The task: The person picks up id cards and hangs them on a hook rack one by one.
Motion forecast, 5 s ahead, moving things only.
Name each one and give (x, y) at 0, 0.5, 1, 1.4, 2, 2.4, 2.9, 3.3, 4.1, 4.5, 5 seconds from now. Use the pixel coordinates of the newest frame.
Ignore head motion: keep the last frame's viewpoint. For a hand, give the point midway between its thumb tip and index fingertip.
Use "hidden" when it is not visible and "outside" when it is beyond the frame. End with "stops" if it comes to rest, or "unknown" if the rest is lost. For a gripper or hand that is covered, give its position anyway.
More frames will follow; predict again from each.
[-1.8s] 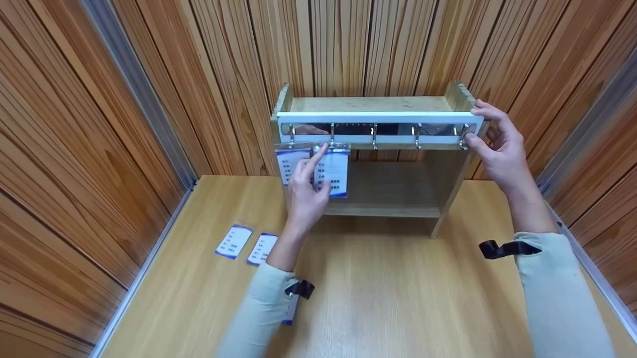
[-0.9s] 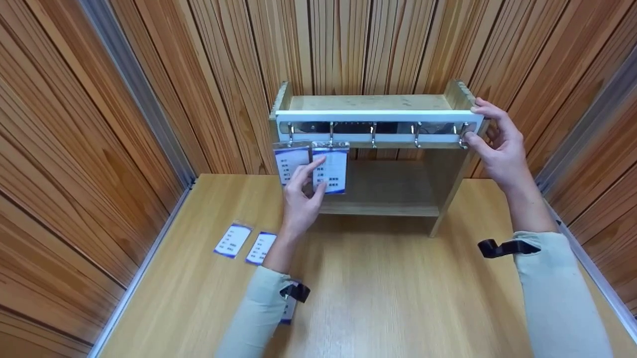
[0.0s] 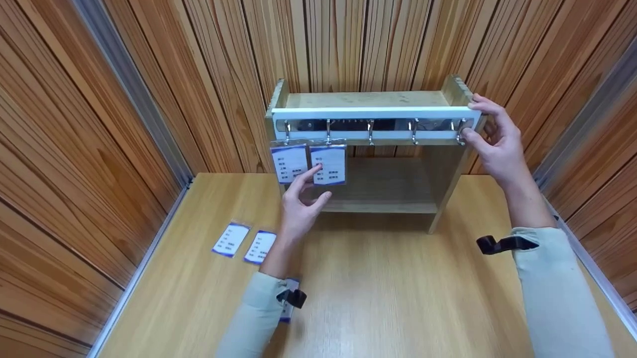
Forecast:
left hand: (330, 180) (330, 185) (328, 195) (324, 204) (321, 222) (322, 240) (310, 252) (302, 263) (296, 277) (298, 280) (299, 283)

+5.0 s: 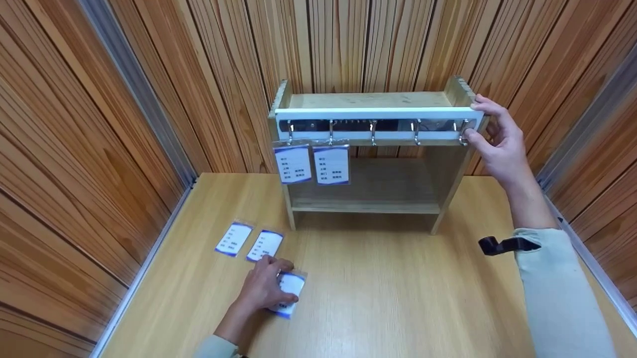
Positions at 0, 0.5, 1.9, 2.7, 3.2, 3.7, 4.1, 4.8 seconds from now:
blue and white ID card in clear sleeve: (288, 293) (290, 281) (292, 277) (294, 274) (295, 270) (304, 266) (315, 263) (335, 251)
left hand: (302, 282) (302, 274) (302, 272) (304, 268) (306, 264) (315, 258) (326, 255) (345, 245)

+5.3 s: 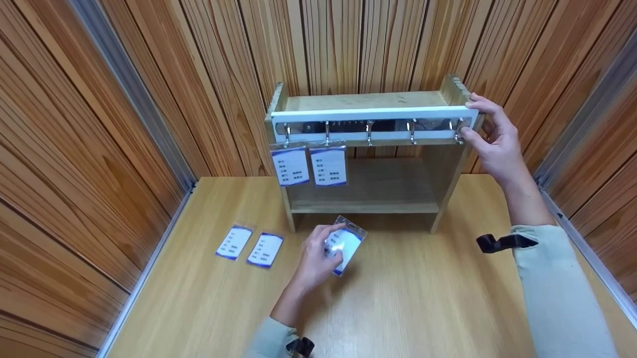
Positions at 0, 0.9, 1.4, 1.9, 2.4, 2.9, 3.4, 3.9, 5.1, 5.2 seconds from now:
blue and white ID card in clear sleeve: (342, 246) (350, 227) (357, 217) (362, 207) (367, 195) (370, 185) (369, 177) stops
left hand: (349, 238) (351, 220) (354, 210) (359, 199) (363, 188) (367, 177) (367, 168) (368, 163) stops

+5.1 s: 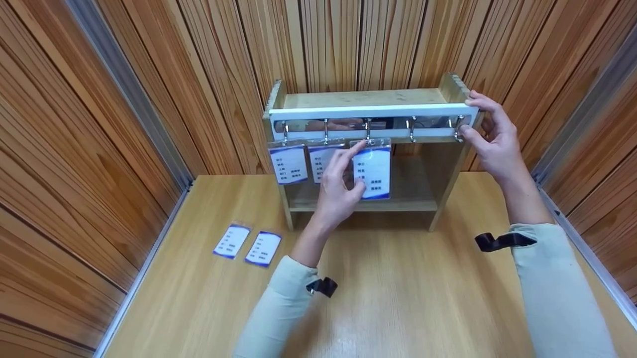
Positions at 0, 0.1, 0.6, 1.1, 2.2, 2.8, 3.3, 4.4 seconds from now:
left hand: (370, 160) (370, 160) (370, 161) (371, 160) (368, 158) (367, 157) (364, 168) (363, 184)

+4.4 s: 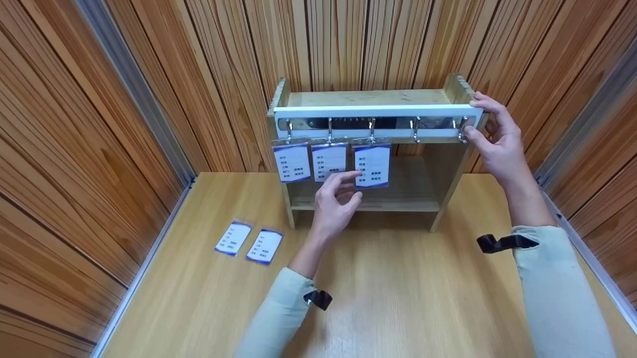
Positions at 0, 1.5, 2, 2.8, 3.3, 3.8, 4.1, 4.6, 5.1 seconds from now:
left hand: (366, 183) (332, 212) (315, 221) (288, 228) (278, 231) (279, 234) (280, 238) stops

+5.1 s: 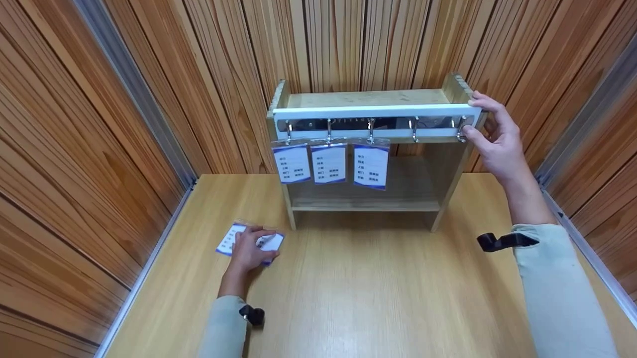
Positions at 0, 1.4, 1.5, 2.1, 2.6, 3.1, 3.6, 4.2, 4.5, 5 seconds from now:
blue and white ID card in clear sleeve: (267, 247) (266, 243) (267, 243) (266, 243) (272, 245) (284, 249) (291, 248) (305, 244) (311, 241) (327, 239)
left hand: (282, 242) (274, 237) (274, 237) (275, 235) (280, 236) (291, 238) (300, 238) (312, 236) (320, 234) (335, 232)

